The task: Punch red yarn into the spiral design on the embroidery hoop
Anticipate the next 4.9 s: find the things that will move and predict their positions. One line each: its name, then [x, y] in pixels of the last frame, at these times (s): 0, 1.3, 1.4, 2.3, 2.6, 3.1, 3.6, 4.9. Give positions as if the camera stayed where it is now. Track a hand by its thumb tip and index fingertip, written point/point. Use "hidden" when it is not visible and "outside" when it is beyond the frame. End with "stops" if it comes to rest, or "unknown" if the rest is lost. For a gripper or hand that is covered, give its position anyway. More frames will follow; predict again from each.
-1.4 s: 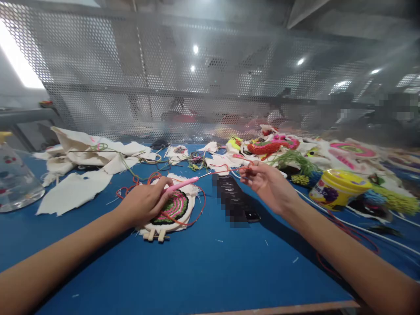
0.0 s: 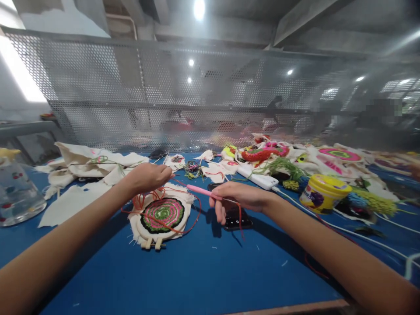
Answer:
pink punch needle: [202, 191] [184, 228] [180, 226] [195, 213] [181, 214] [159, 216] [159, 217] [156, 219]
red yarn strand: [154, 194] [142, 204] [142, 205] [137, 205] stops
left hand: [169, 177]/[163, 178] [217, 247]/[225, 238] [214, 242]/[222, 239] [200, 215]/[207, 214] [203, 217]/[208, 217] stops
right hand: [211, 195]/[214, 210] [196, 234]/[205, 244] [196, 233]/[206, 244] [213, 212]/[208, 220] [214, 214]/[212, 220] [211, 207]/[210, 192] [211, 215]/[205, 219] [209, 212]/[205, 215]

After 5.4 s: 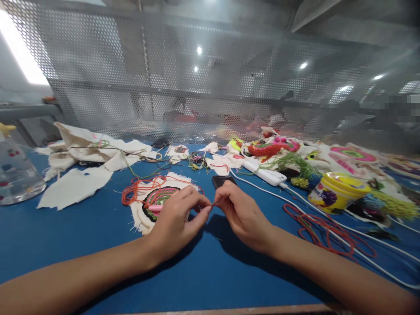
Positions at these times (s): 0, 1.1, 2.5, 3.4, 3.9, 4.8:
pink punch needle: [158, 208] [156, 209] [155, 209] [178, 210] [190, 211] [203, 212]
left hand: [207, 207]/[210, 211] [212, 209]/[215, 213] [210, 208]/[217, 211] [223, 227]/[231, 236] [206, 213]/[213, 220] [194, 197]/[186, 212]
right hand: [219, 200]/[216, 206] [223, 186]/[223, 191] [214, 195]/[224, 195] [191, 224]/[187, 222] [199, 214]/[193, 219] [195, 221]/[202, 226]

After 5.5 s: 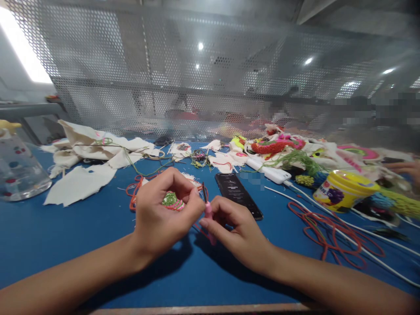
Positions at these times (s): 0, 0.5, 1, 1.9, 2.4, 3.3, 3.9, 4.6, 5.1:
pink punch needle: [209, 214] [209, 215] [209, 216] [210, 217] [212, 215] [210, 221] stops
left hand: [197, 189]/[197, 200] [197, 189]/[197, 198] [197, 189]/[197, 198] [199, 189]/[199, 197] [201, 187]/[200, 196] [188, 189]/[203, 200] [181, 186]/[206, 187] [184, 186]/[208, 181] [181, 178]/[201, 165]
right hand: [200, 220]/[209, 226] [200, 220]/[209, 227] [200, 221]/[209, 229] [202, 223]/[212, 231] [205, 218]/[216, 228] [201, 224]/[214, 234] [201, 223]/[217, 235] [200, 227]/[214, 239] [202, 227]/[216, 241]

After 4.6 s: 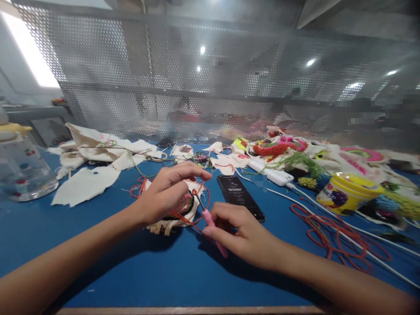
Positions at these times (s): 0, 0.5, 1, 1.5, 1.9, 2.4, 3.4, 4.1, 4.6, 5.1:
pink punch needle: [211, 225] [212, 224] [227, 193] [239, 180] [239, 179] [228, 193] [218, 194] [223, 187] [221, 188] [194, 161]
left hand: [187, 188]/[211, 183] [184, 180]/[204, 167] [220, 209]/[225, 203] [192, 186]/[186, 198] [186, 184]/[179, 194] [220, 210]/[223, 206] [215, 208]/[216, 198] [206, 200]/[209, 199] [214, 205]/[213, 197] [193, 175]/[193, 179]
right hand: [202, 228]/[217, 240] [205, 228]/[219, 242] [224, 186]/[225, 194] [242, 170]/[241, 180] [241, 171]/[242, 181] [226, 182]/[229, 192] [231, 176]/[232, 184] [240, 172]/[240, 180] [237, 173]/[238, 181] [242, 168]/[240, 170]

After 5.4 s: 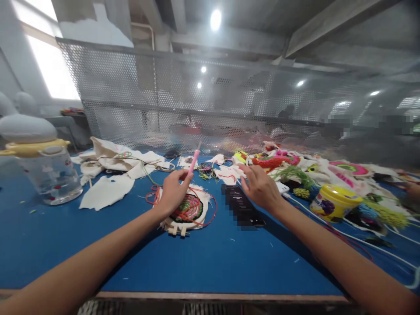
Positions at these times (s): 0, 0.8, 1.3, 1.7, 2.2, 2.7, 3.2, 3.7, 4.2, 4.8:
pink punch needle: [194, 162] [238, 126] [232, 141] [226, 156] [216, 181] [223, 190] [221, 192] [212, 190] [225, 179] [228, 185]
red yarn strand: [155, 195] [192, 183] [166, 184] [158, 180] [177, 186] [189, 191] [174, 183] [174, 183] stops
embroidery hoop with spiral design: [184, 208] [184, 208] [184, 208] [184, 208] [184, 208] [184, 208] [203, 224] [205, 222] [207, 212] [204, 208]
left hand: [194, 175]/[195, 176] [186, 190]/[185, 173] [166, 168]/[169, 156] [191, 190]/[192, 192] [182, 191]/[176, 195] [186, 196]/[187, 197] [188, 226]/[193, 203] [190, 226]/[194, 204] [204, 200]/[198, 202] [204, 195]/[198, 186]
right hand: [243, 177]/[237, 164] [235, 126]/[239, 126] unknown

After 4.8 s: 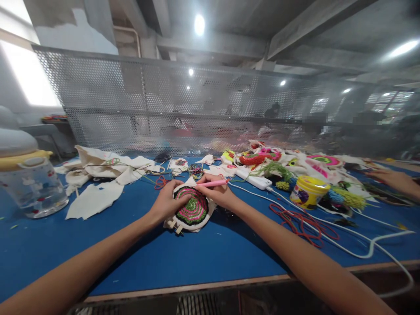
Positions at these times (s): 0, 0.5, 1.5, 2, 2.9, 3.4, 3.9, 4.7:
pink punch needle: [211, 184] [214, 178] [213, 182] [209, 192] [228, 185] [229, 184] [231, 183] [219, 191]
right hand: [197, 187]/[199, 189] [198, 184]/[200, 185] [198, 187]/[198, 188] [196, 190]/[202, 192] [208, 184]/[214, 188] [209, 181]/[216, 188] [211, 180]/[217, 187] [202, 187]/[209, 191]

